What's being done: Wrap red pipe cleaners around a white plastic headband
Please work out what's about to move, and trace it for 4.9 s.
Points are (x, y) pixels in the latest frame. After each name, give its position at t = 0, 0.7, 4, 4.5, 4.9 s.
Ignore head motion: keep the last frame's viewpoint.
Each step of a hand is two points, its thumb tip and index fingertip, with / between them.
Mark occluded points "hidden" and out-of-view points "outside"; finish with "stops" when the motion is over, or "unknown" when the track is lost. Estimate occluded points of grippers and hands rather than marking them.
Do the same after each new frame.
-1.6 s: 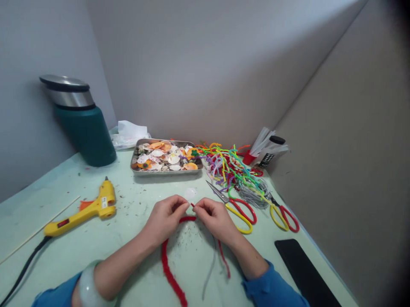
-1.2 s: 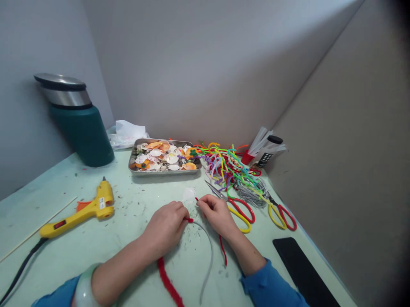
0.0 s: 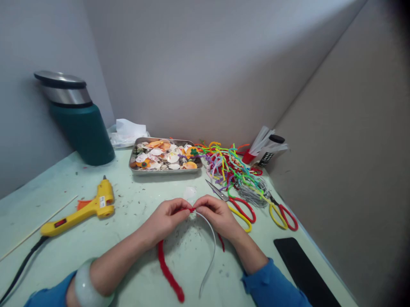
red pipe cleaner: (220, 237) (223, 242) (196, 238) (191, 243) (190, 243)
left hand: (194, 210)/(194, 213) (196, 209)/(191, 216) (189, 203)/(188, 204) (192, 203)/(192, 209) (193, 204)/(194, 208)

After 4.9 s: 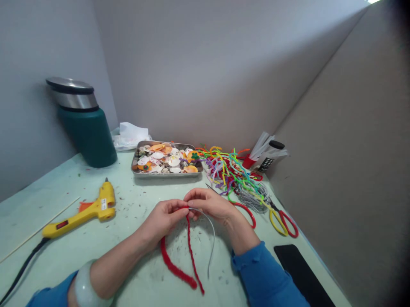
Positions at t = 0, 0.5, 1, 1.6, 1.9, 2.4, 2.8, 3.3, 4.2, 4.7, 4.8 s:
red pipe cleaner: (190, 248) (190, 245) (187, 243) (189, 246) (189, 246) (186, 238) (201, 224) (199, 223) (201, 223) (203, 221) (203, 220)
left hand: (193, 209)/(194, 212) (190, 205)/(188, 205) (189, 203)/(183, 201) (189, 207)/(184, 204) (190, 207)/(186, 204) (185, 202)/(182, 202) (186, 201)/(183, 200) (185, 201)/(182, 201) (187, 203)/(185, 201) (184, 202)/(184, 203) (183, 200)/(182, 204)

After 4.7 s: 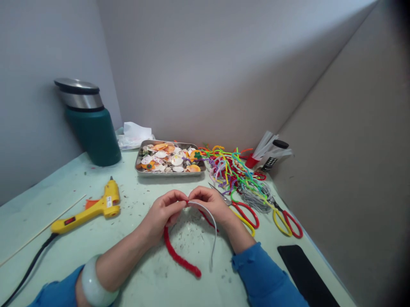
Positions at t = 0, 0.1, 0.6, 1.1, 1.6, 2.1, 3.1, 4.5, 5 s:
red pipe cleaner: (206, 219) (206, 219) (199, 212) (194, 234) (196, 236) (190, 232) (192, 198) (199, 181) (200, 183)
left hand: (188, 201)/(187, 202) (187, 199)/(186, 203) (189, 202)/(185, 202) (190, 200)/(188, 202) (187, 197)/(183, 200) (181, 192)/(175, 200) (181, 196)/(177, 201) (187, 203)/(185, 206) (188, 203)/(185, 206)
right hand: (189, 202)/(190, 202) (189, 202)/(189, 202) (189, 202)/(188, 201) (189, 207)/(188, 206) (191, 197)/(188, 202) (187, 211)/(184, 211) (184, 208)/(175, 210) (190, 188)/(194, 193) (191, 189)/(196, 195)

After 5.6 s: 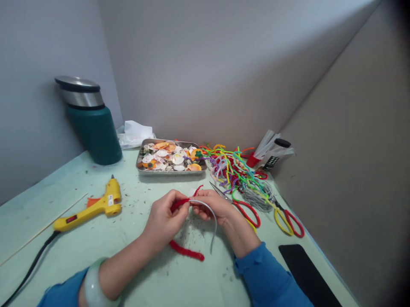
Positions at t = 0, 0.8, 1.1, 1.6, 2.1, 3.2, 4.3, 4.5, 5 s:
white headband half wrapped in red: (172, 244) (169, 240) (169, 237) (169, 235) (169, 235) (168, 235) (169, 239) stops
red pipe cleaner: (197, 191) (190, 202) (199, 215) (202, 217) (199, 214) (205, 221) (202, 178) (201, 177) (201, 182)
left hand: (188, 203)/(188, 204) (190, 200)/(189, 204) (192, 200)/(190, 201) (188, 196)/(186, 198) (187, 194)/(182, 198) (186, 198)/(183, 201) (194, 203)/(189, 208) stops
right hand: (188, 199)/(193, 205) (188, 195)/(190, 199) (187, 208)/(187, 204) (191, 205)/(192, 210) (194, 194)/(193, 192) (191, 201)/(189, 201) (188, 198)/(192, 201) (190, 197)/(196, 202) (189, 195)/(196, 201)

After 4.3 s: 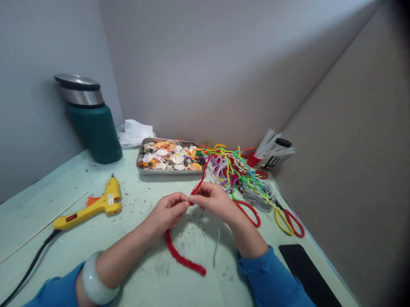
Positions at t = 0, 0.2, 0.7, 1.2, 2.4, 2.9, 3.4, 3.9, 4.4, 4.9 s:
red pipe cleaner: (202, 177) (201, 177) (201, 181) (200, 182) (203, 212) (201, 211) (201, 210) (195, 207) (195, 228) (195, 210)
left hand: (194, 203)/(189, 207) (195, 203)/(191, 208) (195, 200)/(191, 207) (193, 200)/(186, 205) (192, 197)/(190, 202) (191, 197)/(188, 202) (191, 196)/(187, 202) (186, 194)/(180, 201) stops
right hand: (188, 198)/(192, 200) (190, 196)/(196, 201) (189, 195)/(196, 201) (195, 190)/(196, 193) (191, 204)/(189, 206) (193, 208)/(188, 206) (196, 202)/(192, 206) (190, 217)/(190, 220) (188, 215)/(193, 224) (187, 207)/(183, 212)

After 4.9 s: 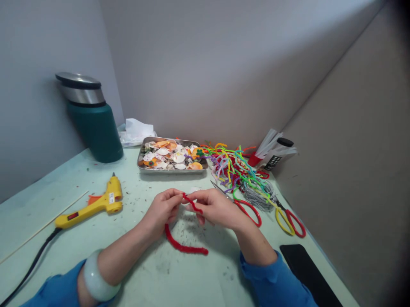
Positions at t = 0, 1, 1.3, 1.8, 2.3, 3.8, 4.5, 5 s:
red pipe cleaner: (195, 209) (204, 183) (203, 183) (202, 187) (200, 195) (200, 208) (201, 180) (202, 179)
left hand: (187, 195)/(183, 198) (193, 200)/(190, 205) (194, 200)/(189, 205) (192, 197)/(190, 197) (188, 192)/(185, 196) (186, 194)/(181, 200) (196, 202)/(192, 207) (195, 202)/(192, 208)
right hand: (188, 206)/(183, 210) (192, 191)/(198, 199) (191, 192)/(198, 200) (190, 195)/(196, 202) (198, 187)/(201, 200) (191, 201)/(186, 198) (190, 197)/(192, 201) (190, 196)/(193, 199)

